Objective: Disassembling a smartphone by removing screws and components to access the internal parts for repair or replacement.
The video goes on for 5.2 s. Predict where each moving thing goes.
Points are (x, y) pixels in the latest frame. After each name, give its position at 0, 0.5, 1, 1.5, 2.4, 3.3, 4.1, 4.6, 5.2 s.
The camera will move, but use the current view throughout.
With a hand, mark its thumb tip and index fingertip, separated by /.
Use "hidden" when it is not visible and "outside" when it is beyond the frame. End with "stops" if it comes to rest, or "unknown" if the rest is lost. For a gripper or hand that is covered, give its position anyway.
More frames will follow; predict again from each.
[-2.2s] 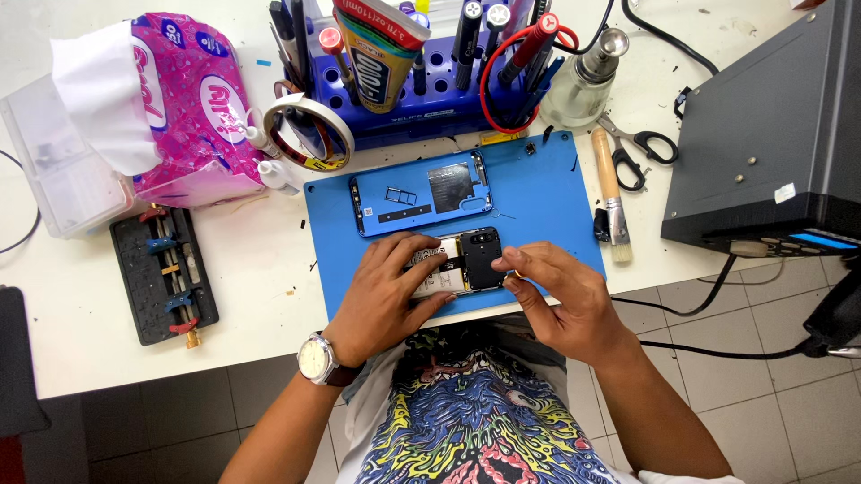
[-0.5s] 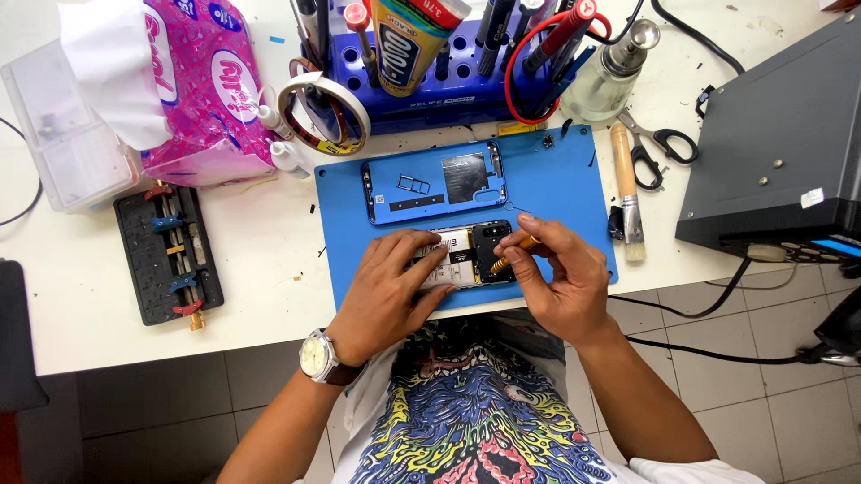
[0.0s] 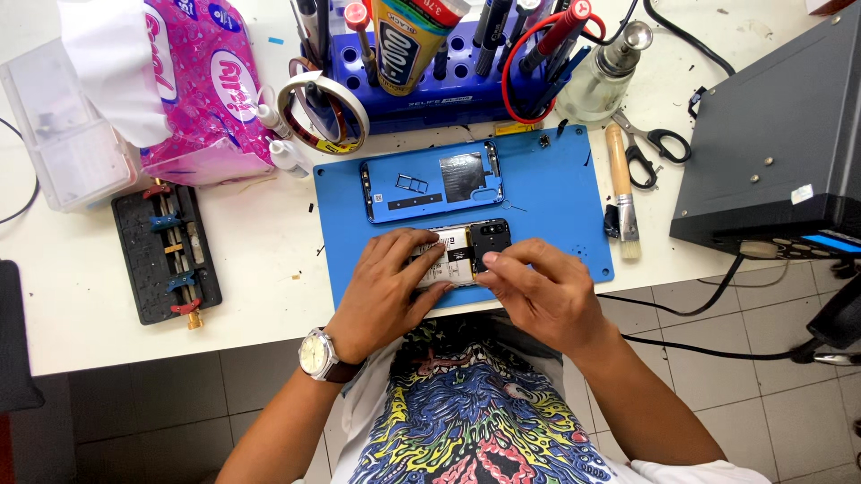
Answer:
left hand: (446, 280)/(443, 250) (446, 278)/(445, 246) (445, 270)/(447, 245) (489, 288)/(497, 276) (492, 276)/(482, 269) (493, 277)/(486, 270) (447, 276)/(441, 248) stops
right hand: (486, 272)/(482, 257) (494, 280)/(484, 269) (496, 277)/(475, 257) (483, 292)/(479, 268) (490, 274)/(484, 261) (489, 277)/(484, 253) (502, 272)/(487, 249) (502, 273)/(488, 253) (492, 277)/(488, 252)

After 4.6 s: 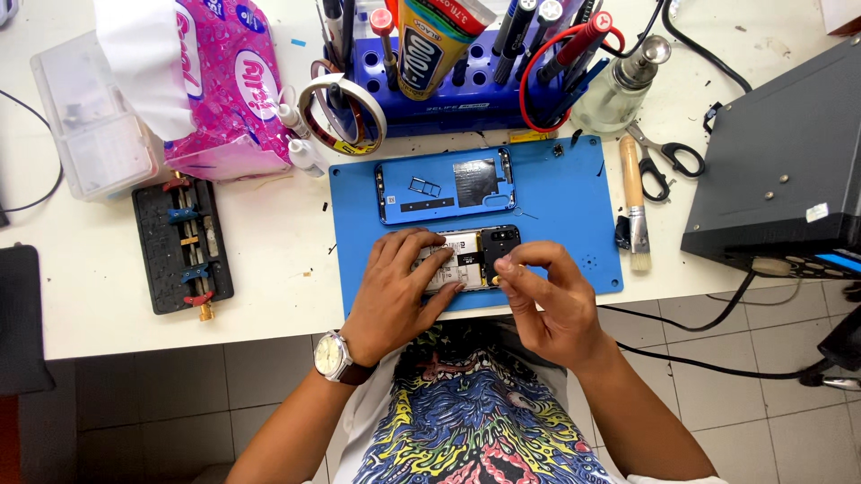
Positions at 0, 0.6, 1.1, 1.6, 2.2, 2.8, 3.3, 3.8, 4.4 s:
gold precision screwdriver: (499, 277) (503, 282) (505, 274) (539, 264) (546, 266) (550, 268) (531, 277) (526, 282) (531, 276)
left hand: (456, 279)/(450, 253) (458, 280)/(450, 254) (458, 279)/(450, 253) (490, 281)/(485, 276) (499, 280)/(500, 265) (481, 282)/(479, 257) (483, 281)/(483, 254) (494, 291)/(490, 254) (490, 289)/(489, 254)
right hand: (511, 282)/(499, 262) (501, 286)/(499, 260) (509, 274)/(508, 245) (548, 262)/(569, 227) (553, 261)/(574, 229) (549, 258)/(563, 233) (524, 274)/(532, 258) (524, 281)/(524, 270) (529, 276)/(526, 259)

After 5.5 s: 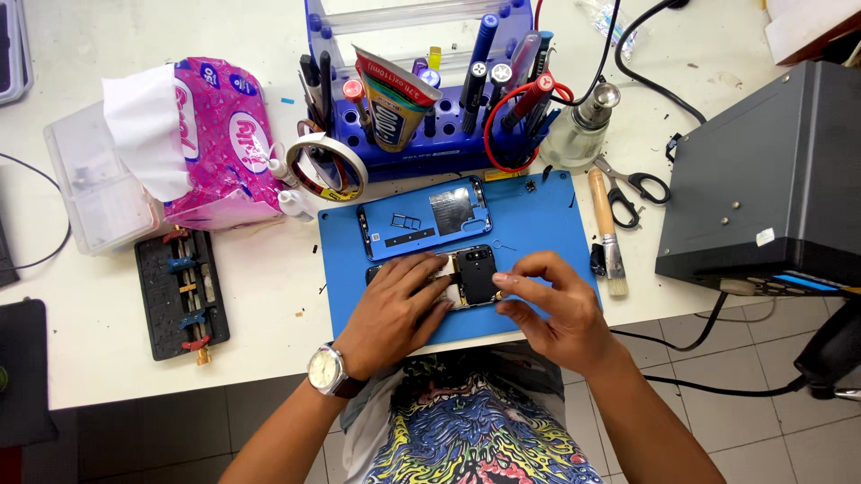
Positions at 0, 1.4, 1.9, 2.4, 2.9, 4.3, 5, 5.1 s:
left hand: (448, 300)/(452, 280) (440, 311)/(435, 291) (441, 314)/(437, 290) (439, 309)/(438, 283) (443, 314)/(439, 287) (440, 312)/(429, 282) (445, 321)/(430, 281) (444, 320)/(431, 280)
right hand: (503, 299)/(495, 275) (515, 295)/(502, 270) (515, 304)/(515, 272) (521, 296)/(516, 274) (513, 296)/(506, 276) (506, 294)/(501, 272) (514, 297)/(510, 274) (506, 301)/(507, 278)

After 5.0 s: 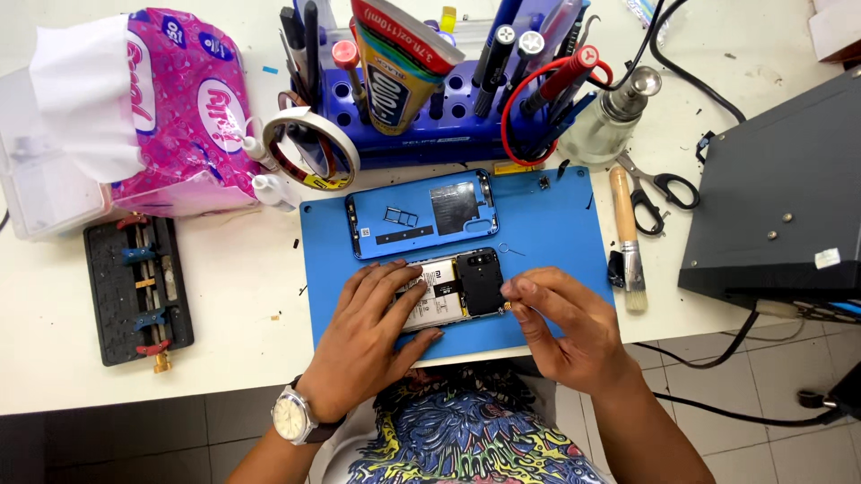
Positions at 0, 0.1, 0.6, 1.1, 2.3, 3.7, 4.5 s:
gold precision screwdriver: (509, 302) (508, 302) (514, 302) (505, 303) (511, 305) (534, 306) (488, 176)
left hand: (440, 331)/(425, 285) (439, 330)/(426, 284) (440, 328)/(425, 286) (440, 330)/(425, 286) (436, 327)/(425, 286) (434, 325)/(429, 288) (426, 246)/(419, 248)
right hand: (521, 309)/(520, 285) (512, 313)/(517, 289) (515, 313)/(525, 287) (503, 322)/(508, 301) (530, 316)/(524, 288) (540, 313)/(551, 280) (496, 159)/(520, 98)

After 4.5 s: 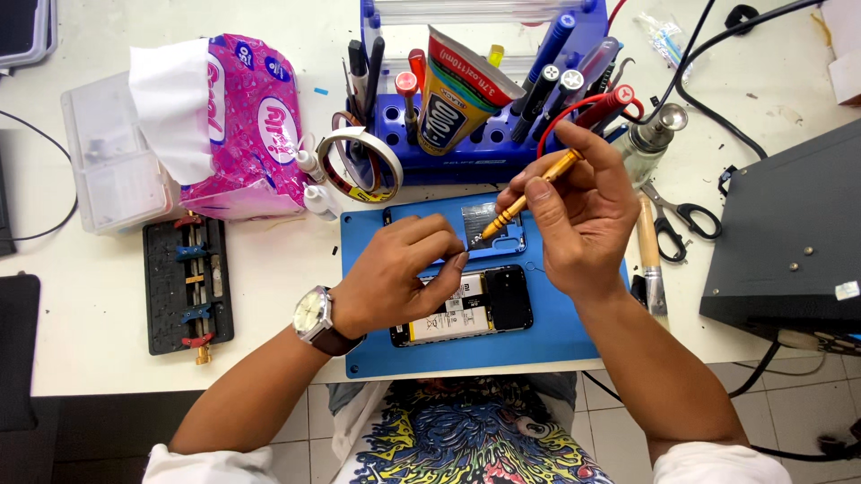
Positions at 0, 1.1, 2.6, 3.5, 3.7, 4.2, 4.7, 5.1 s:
gold precision screwdriver: (527, 196) (491, 234) (413, 286) (422, 276) stops
opened smartphone with exposed battery: (460, 307) (459, 305) (474, 320) (474, 314) stops
left hand: (464, 258)/(457, 259) (437, 342)/(406, 289) (430, 347)/(420, 294) (435, 356)/(416, 284) stops
right hand: (536, 181)/(560, 128) (489, 222)/(504, 185) (418, 286)/(404, 267) (429, 278)/(405, 251) (432, 277)/(409, 254) (435, 281)/(411, 256) (433, 282)/(408, 262) (434, 279)/(416, 249)

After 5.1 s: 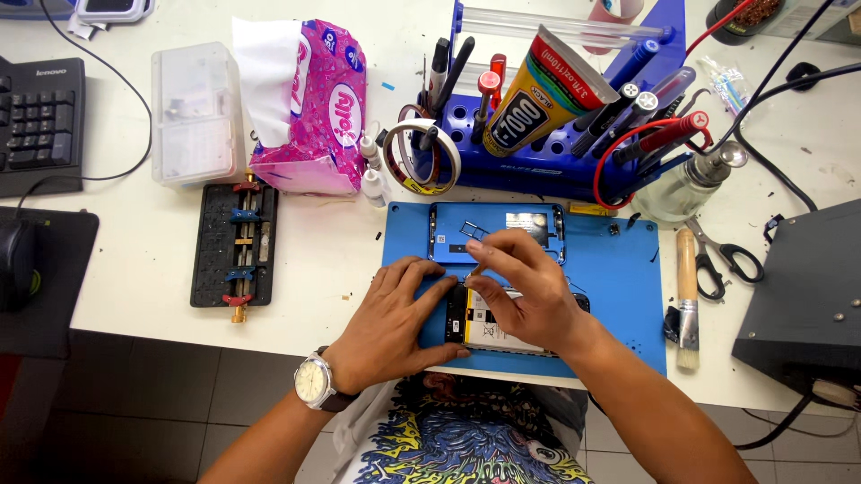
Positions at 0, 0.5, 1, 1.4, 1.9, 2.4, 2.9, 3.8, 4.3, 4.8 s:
left hand: (465, 350)/(455, 282) (464, 352)/(456, 280) (464, 351)/(456, 281) (464, 351)/(456, 281) (464, 351)/(454, 282) (464, 352)/(456, 283) (467, 350)/(456, 282) (467, 350)/(456, 282) (465, 350)/(457, 282) (460, 320)/(452, 279)
right hand: (478, 275)/(469, 243) (477, 276)/(462, 254) (482, 275)/(467, 247) (483, 276)/(466, 250) (470, 275)/(459, 249) (474, 277)/(459, 253) (473, 286)/(457, 261) (473, 272)/(458, 242) (472, 280)/(460, 245) (493, 264)/(485, 236)

